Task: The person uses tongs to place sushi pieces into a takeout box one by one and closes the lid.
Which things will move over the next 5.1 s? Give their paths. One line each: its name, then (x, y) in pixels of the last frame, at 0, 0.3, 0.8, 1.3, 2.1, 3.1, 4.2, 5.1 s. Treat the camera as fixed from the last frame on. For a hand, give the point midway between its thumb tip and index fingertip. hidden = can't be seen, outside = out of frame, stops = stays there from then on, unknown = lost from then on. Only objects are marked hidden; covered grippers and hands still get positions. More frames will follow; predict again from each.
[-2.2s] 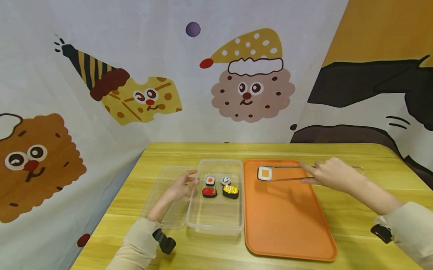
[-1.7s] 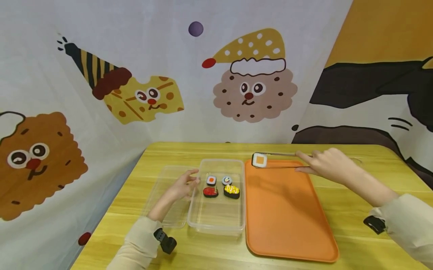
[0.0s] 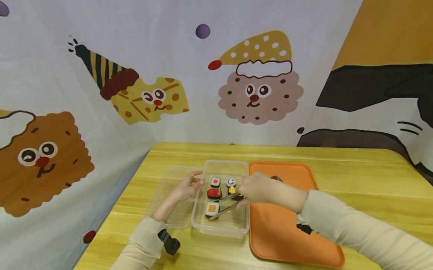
long metal tongs: (246, 194) (245, 194) (247, 195) (260, 187) (313, 173) (359, 196) hidden (355, 212)
right hand: (246, 204) (244, 205) (245, 205) (250, 190) (306, 175) (357, 193) unknown

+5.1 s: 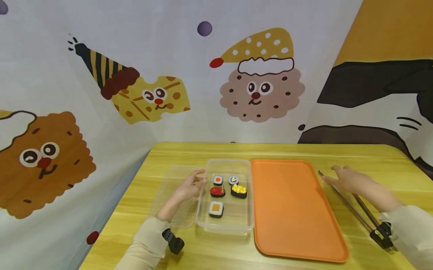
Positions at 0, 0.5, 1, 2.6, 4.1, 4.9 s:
clear plastic lid: (178, 195) (178, 195) (178, 195) (167, 190) (234, 145) (231, 175)
left hand: (206, 175) (202, 175) (174, 174) (154, 178) (209, 141) (208, 171)
right hand: (328, 173) (262, 155) (210, 158) (176, 169) (260, 140) (258, 175)

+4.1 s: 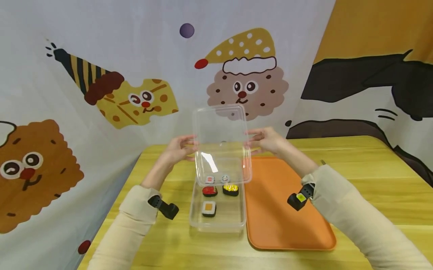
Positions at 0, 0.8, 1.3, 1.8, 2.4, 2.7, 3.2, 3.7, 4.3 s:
clear plastic lid: (222, 145) (220, 174) (218, 189) (218, 191) (218, 191) (218, 192) (218, 191) (218, 192) hidden
left hand: (197, 142) (198, 172) (197, 186) (198, 181) (198, 180) (198, 180) (196, 178) (198, 181) unknown
right hand: (247, 138) (246, 172) (243, 186) (245, 172) (238, 180) (238, 183) (249, 173) (236, 185) unknown

